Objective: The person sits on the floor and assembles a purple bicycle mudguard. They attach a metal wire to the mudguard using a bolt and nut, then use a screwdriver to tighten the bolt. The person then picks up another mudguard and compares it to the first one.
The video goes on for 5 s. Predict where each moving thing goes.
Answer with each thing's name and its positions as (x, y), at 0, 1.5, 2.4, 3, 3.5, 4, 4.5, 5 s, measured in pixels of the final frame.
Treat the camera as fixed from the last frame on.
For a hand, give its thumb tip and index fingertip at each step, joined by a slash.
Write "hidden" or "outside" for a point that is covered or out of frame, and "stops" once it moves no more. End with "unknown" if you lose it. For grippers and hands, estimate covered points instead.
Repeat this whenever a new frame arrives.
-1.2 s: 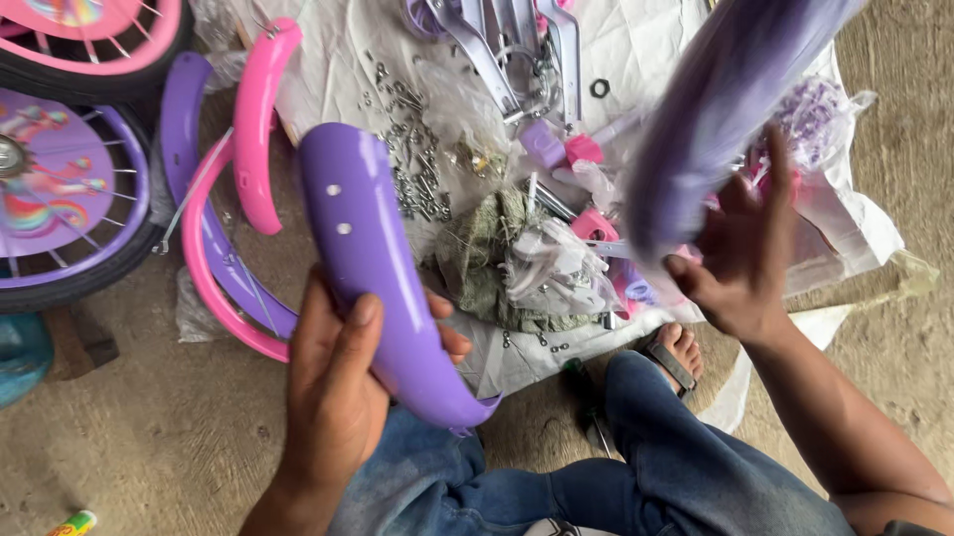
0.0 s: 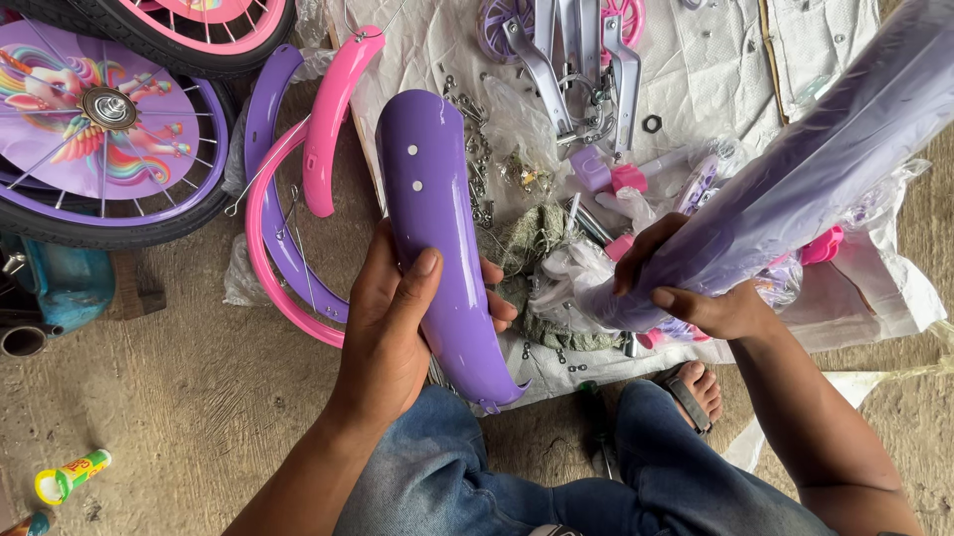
glossy purple mudguard: (440, 253) (474, 279) stops
long purple mudguard in plastic wrap: (797, 171) (788, 136) (726, 189) (734, 191) (741, 183) (732, 180) (722, 173) (695, 181)
left hand: (430, 254)/(452, 218) (458, 261)/(480, 210) (466, 266)/(484, 207) (465, 264)/(479, 196) (464, 265)/(476, 194) (466, 264)/(480, 198) stops
right hand: (654, 299)/(636, 258) (647, 374)/(607, 309) (675, 430)/(638, 393) (679, 433)/(655, 397) (693, 428)/(651, 389) (689, 423)/(649, 385) (683, 421)/(649, 381) (667, 415)/(607, 355)

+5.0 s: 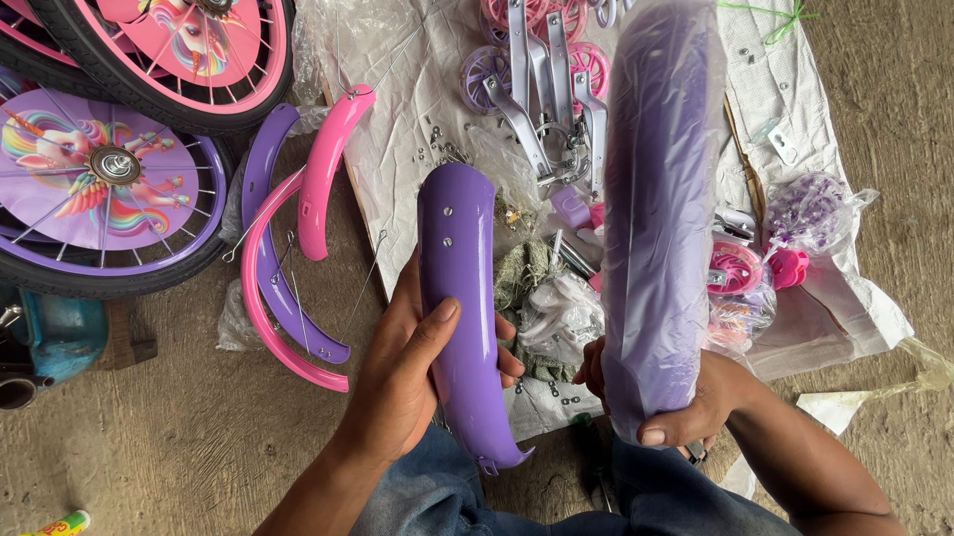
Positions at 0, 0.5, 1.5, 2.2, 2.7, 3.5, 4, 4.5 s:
glossy purple mudguard: (464, 316) (465, 316) (461, 314) (418, 313) (428, 314) (422, 314) (360, 341) (373, 395)
long purple mudguard in plastic wrap: (662, 216) (630, 224) (831, 204) (811, 212) (814, 217) (781, 231) hidden hidden
left hand: (451, 301)/(465, 242) (452, 303)/(466, 242) (450, 300)/(465, 247) (365, 279)/(442, 234) (374, 282)/(453, 283) (369, 287)/(451, 302) (307, 337)/(406, 298) (337, 387)/(408, 370)
right hand: (654, 441)/(594, 384) (640, 437)/(587, 358) (898, 220)/(778, 236) (880, 233)/(760, 254) (877, 239)/(757, 247) (839, 242)/(723, 263) unknown

